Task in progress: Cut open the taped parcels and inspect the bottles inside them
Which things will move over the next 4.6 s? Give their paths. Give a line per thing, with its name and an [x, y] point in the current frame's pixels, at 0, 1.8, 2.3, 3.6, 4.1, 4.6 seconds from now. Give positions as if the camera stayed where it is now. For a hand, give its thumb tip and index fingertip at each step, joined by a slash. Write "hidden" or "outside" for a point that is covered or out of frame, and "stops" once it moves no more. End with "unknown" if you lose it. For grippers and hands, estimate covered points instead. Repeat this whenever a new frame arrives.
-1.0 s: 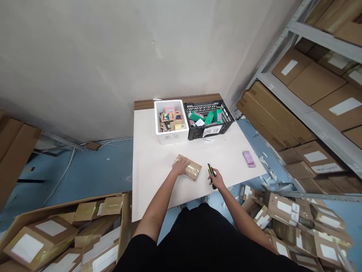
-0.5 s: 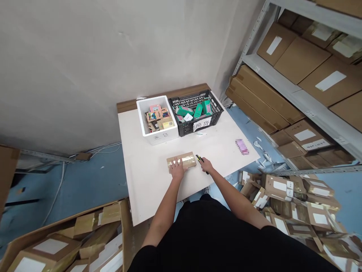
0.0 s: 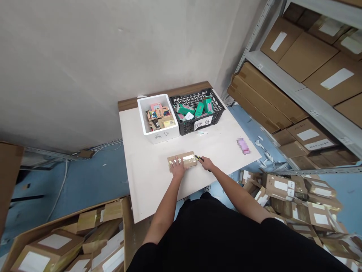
taped brown cardboard parcel: [182, 161] [175, 166] [176, 166] [182, 163] [185, 167] [189, 166]
black and yellow utility knife: [203, 162] hidden [196, 164] [194, 155] [202, 160] [222, 155]
left hand: [187, 167]/[182, 158] [183, 172]/[179, 162] [184, 171]/[179, 161] [180, 165]/[173, 162] [183, 167]/[174, 167] [187, 167]/[178, 169]

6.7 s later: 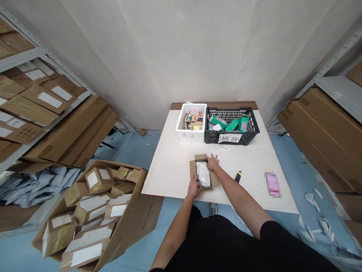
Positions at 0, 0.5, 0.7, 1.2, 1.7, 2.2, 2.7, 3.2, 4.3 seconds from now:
white packing paper: [203, 173] [202, 170] [200, 170] [200, 172] [202, 166] [201, 167] [199, 164] [196, 167] [196, 167]
small green and white product box: hidden hidden [201, 179] [201, 179] [201, 179] [201, 179] [201, 179] [201, 170] [199, 170]
right hand: [208, 165]/[206, 155] [200, 175]/[199, 167] [200, 182]/[198, 174] [204, 174]/[200, 169] [204, 182]/[199, 176] [205, 184]/[198, 172] [207, 170]/[201, 160] [205, 164]/[200, 162] [197, 168]/[194, 159]

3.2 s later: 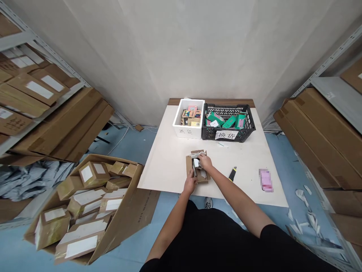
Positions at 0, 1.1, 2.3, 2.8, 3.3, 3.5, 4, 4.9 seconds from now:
taped brown cardboard parcel: [198, 167] [196, 165] [179, 164] stops
small green and white product box: [197, 165] [195, 164] [206, 162] [211, 163] [211, 163] [212, 164] [210, 164] [220, 173]
light blue bottle: hidden hidden hidden hidden hidden [209, 160] [209, 162] [226, 142]
left hand: [196, 184]/[198, 183] [195, 180]/[197, 180] [203, 163]/[203, 157] [205, 163]/[208, 154] [207, 167]/[207, 156] [209, 166]/[205, 158] [211, 170]/[208, 160] unknown
right hand: [201, 160]/[197, 158] [193, 163]/[190, 155] [205, 166]/[207, 157] [209, 165]/[210, 156] [210, 163]/[211, 155] [216, 160]/[212, 156] [207, 168]/[209, 162] [226, 135]/[230, 127]

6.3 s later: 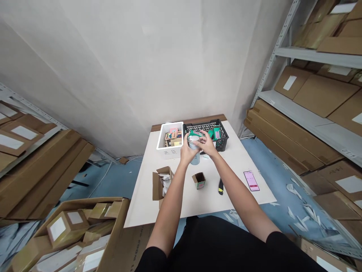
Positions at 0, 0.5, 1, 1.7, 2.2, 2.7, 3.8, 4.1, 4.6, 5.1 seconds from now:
light blue bottle: [194, 150] [195, 150] [195, 148] [195, 149] [196, 152] [196, 165] [197, 176] [197, 176] hidden hidden
left hand: [202, 147]/[188, 132] [199, 146]/[182, 131] [198, 144]/[184, 129] [199, 145]/[183, 131] [199, 148]/[193, 139] [197, 162]/[193, 154] [202, 181]/[197, 174] [189, 175]/[188, 172] [195, 177]/[194, 176] [195, 178]/[195, 170]
right hand: [194, 143]/[200, 129] [191, 159]/[201, 139] [192, 161]/[201, 140] [192, 162]/[204, 142] [195, 163]/[204, 144] [203, 175]/[203, 167] [201, 171]/[202, 177] [201, 174]/[200, 175] [202, 182]/[201, 175] [199, 178]/[198, 171]

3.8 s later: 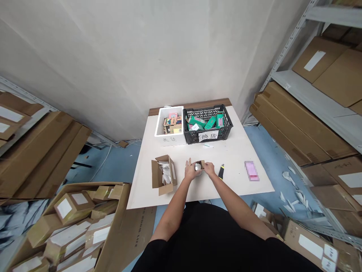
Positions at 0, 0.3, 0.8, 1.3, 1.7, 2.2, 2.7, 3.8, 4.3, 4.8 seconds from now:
taped brown cardboard parcel: [165, 174] [165, 174] [165, 174] [165, 174] [165, 174] [165, 174] [165, 174] [168, 176] [180, 173] [259, 204]
white packing paper: [166, 173] [166, 173] [166, 173] [166, 173] [166, 173] [166, 173] [166, 173] [166, 173] [166, 173] [262, 213]
small green and white product box: [198, 168] [197, 169] [197, 169] [197, 166] [197, 144] [189, 118] [188, 128] [192, 125] stops
left hand: [202, 171]/[197, 164] [189, 165]/[187, 162] [195, 168]/[193, 166] [195, 168]/[195, 160] [194, 146]/[194, 138] [185, 119]/[182, 108] [176, 134]/[169, 122] [163, 192]/[165, 191] [173, 188]/[175, 188] [241, 225]/[246, 224]
right hand: [201, 162]/[202, 167] [200, 164]/[200, 165] [201, 172]/[201, 165] [199, 168]/[198, 162] [198, 146]/[198, 139] [190, 118]/[191, 107] [184, 132]/[182, 122] [171, 193]/[170, 185] [180, 196]/[178, 183] [253, 237]/[253, 233]

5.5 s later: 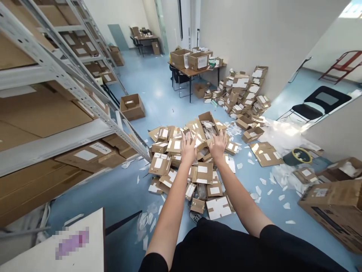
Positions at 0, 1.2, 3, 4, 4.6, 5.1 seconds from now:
left hand: [194, 149]/[196, 137] outside unknown
right hand: [212, 144]/[210, 135] outside outside unknown

